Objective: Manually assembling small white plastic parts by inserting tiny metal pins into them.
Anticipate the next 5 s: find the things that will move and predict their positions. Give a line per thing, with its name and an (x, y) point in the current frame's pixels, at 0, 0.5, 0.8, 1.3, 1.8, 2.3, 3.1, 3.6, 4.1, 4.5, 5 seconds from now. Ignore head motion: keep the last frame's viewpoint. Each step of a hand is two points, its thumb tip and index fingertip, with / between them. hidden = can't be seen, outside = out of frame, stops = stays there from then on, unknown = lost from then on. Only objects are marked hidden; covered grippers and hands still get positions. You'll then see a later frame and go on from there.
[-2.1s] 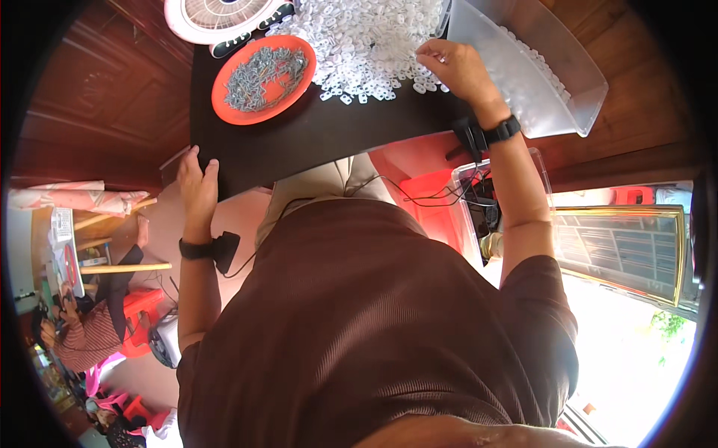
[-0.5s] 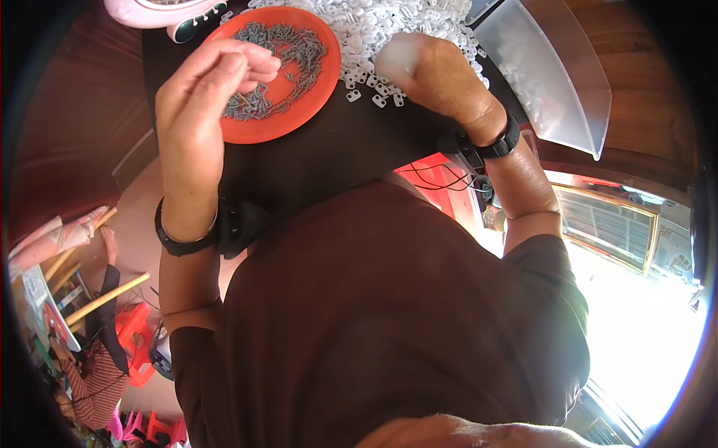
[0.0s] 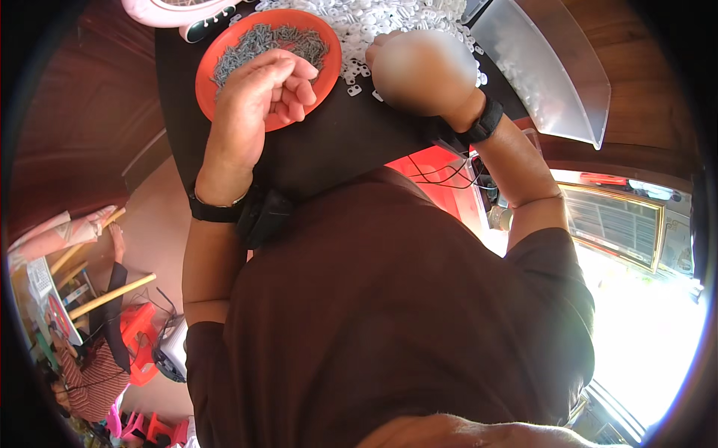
small white plastic part with holes: hidden (304, 62) (274, 57) (228, 53) (228, 54) (225, 53) (229, 55) (257, 57) (239, 58) stops
left hand: (281, 59)/(310, 73) (281, 60)/(314, 83) (272, 62)/(291, 73) (223, 56)/(238, 59) (224, 57)/(239, 61) (220, 57)/(236, 60) (224, 58)/(241, 61) (254, 57)/(266, 54) (232, 63)/(241, 58) stops
right hand: (373, 64)/(381, 60) (321, 56)/(315, 53) (295, 65)/(282, 52) (293, 69)/(289, 64) (290, 59)/(290, 58) (285, 62)/(287, 59) (285, 53)/(285, 48) (276, 57)/(275, 55) (277, 57)/(270, 46) (273, 59)/(266, 50) (272, 58)/(265, 54)

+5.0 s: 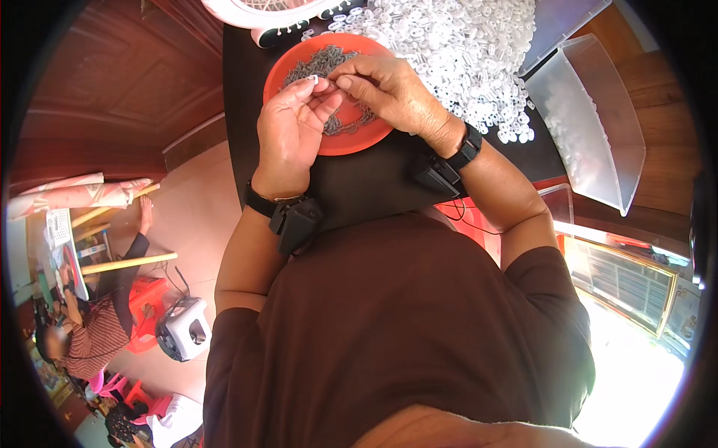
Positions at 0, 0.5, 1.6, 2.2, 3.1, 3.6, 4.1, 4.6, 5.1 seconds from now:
small white plastic part with holes: (313, 78) (319, 81) (348, 94) (323, 83) (340, 86) (341, 91) (342, 96) (342, 91) (341, 86)
tiny metal pin: (325, 78) hidden hidden (333, 85) (343, 76) (345, 82) (342, 89) (342, 84) (341, 79)
left hand: (303, 82)/(313, 79) (307, 83)/(318, 79) (345, 97)/(349, 101) (311, 82)/(326, 88) (339, 87)/(345, 92) (339, 94)/(341, 103) (344, 99)/(343, 109) (348, 97)/(347, 109) (340, 87)/(344, 101)
right hand: (343, 83)/(337, 78) (346, 90)/(344, 81) (350, 84)/(354, 97) (347, 91)/(345, 86) (353, 78)/(352, 79) (357, 81)/(357, 81) (355, 90)/(357, 87) (359, 91)/(357, 82) (441, 67)/(443, 62)

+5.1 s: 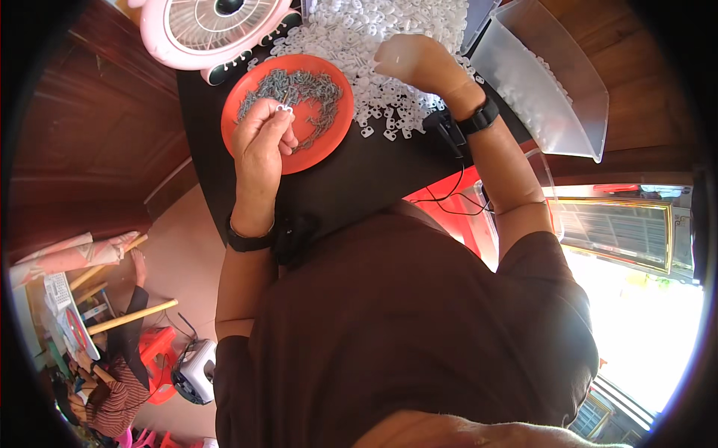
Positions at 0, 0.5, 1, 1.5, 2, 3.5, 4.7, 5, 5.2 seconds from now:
small rounded white plastic part: hidden hidden hidden (291, 95) (292, 96) (287, 109) (296, 108) hidden hidden
left hand: (284, 110)/(291, 122) (289, 110)/(296, 121) (266, 107)/(281, 113) (270, 109)/(282, 115) (286, 113)/(291, 122) (280, 109)/(294, 113) (277, 112)/(296, 118) (281, 108)/(297, 118) (282, 106)/(297, 117)
right hand: (381, 65)/(383, 60) (373, 64)/(369, 60) (295, 107)/(284, 104) (296, 97)/(289, 97) (302, 92)/(294, 88) (299, 127)/(288, 107) (299, 118)/(291, 103) outside (523, 11)/outside

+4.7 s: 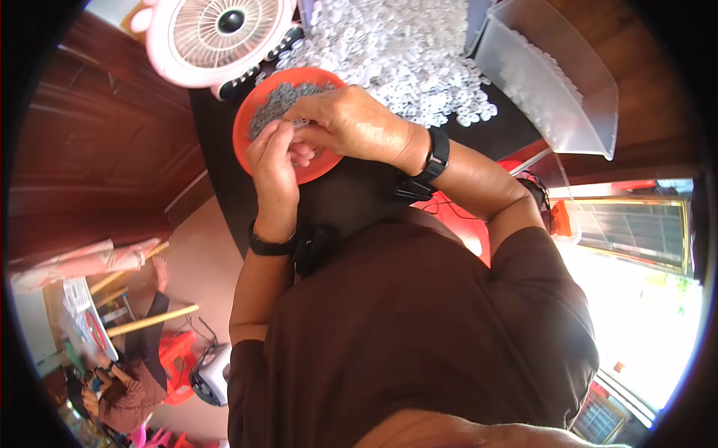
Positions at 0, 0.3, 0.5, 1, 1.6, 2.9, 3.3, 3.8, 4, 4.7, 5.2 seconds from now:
small white plastic part with holes: hidden hidden hidden hidden (382, 136) (259, 118) (263, 119) (277, 118) (279, 118) (291, 123) (291, 124)
left hand: (283, 126)/(302, 130) (285, 122)/(302, 130) (286, 120)/(302, 129) (286, 119)/(303, 127) (285, 122)/(302, 130) (261, 120)/(270, 126) (260, 122)/(273, 125) (272, 120)/(286, 122) (271, 120)/(287, 122) (287, 125)/(300, 129) (286, 126)/(298, 130)
right hand: (303, 131)/(294, 117) outside (516, 5)/outside (397, 134)/(395, 127) (388, 134)/(386, 126) (317, 122)/(312, 116) (312, 123)/(310, 117) (296, 97)/(296, 107) (295, 99)/(292, 108) (297, 100)/(292, 107) (293, 110)/(291, 119)

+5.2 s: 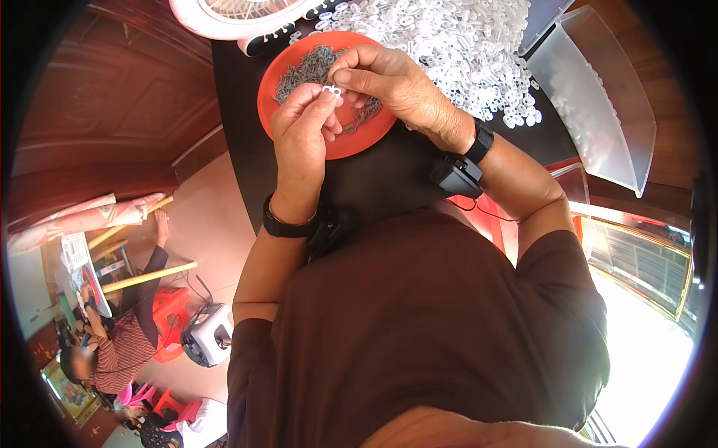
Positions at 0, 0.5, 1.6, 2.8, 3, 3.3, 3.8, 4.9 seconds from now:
small rounded white plastic part: hidden hidden hidden hidden (418, 68) (413, 67) (348, 71) (339, 76)
left hand: (327, 92)/(339, 99) (328, 92)/(338, 101) (340, 100)/(343, 114) (330, 89)/(336, 104) (331, 90)/(338, 105) (333, 92)/(340, 105) (311, 89)/(328, 95) (313, 91)/(327, 97)
right hand: (338, 76)/(333, 85) (338, 79)/(334, 87) (345, 86)/(349, 88) (438, 72)/(430, 68) (424, 70)/(419, 63) (420, 68)/(417, 59) (355, 69)/(343, 61) (346, 67)/(338, 74)

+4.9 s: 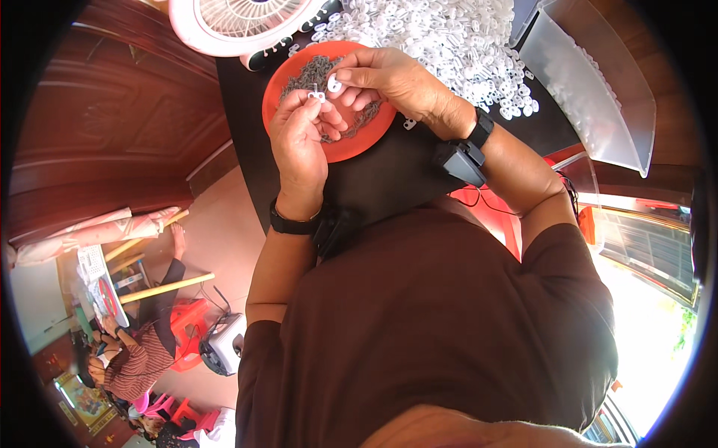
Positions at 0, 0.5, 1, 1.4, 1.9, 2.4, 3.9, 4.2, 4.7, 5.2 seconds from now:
small white plastic part with holes: (316, 96) (325, 99) (323, 100) (329, 104) (329, 101) (323, 97) (333, 105) stops
tiny metal pin: (315, 88) (320, 91) (324, 94) (331, 96) (330, 93) hidden (334, 97) stops
small rounded white plastic part: (334, 84) (325, 91) (330, 87) (333, 85) (337, 101) (328, 91) (335, 86) (335, 89) (335, 89) (342, 72)
left hand: (310, 99)/(324, 104) (318, 101)/(334, 105) (317, 102)/(330, 109) (325, 104)/(332, 115) (322, 103)/(336, 109) (319, 100)/(332, 105) (330, 107)/(336, 119) stops
right hand: (340, 74)/(333, 82) (334, 83)/(328, 84) (341, 83)/(333, 81) (346, 83)/(335, 78) (342, 97)/(333, 92) (340, 90)/(329, 83) (346, 83)/(337, 77) (345, 84)/(337, 79) (346, 85)/(338, 80) (348, 69)/(339, 66)

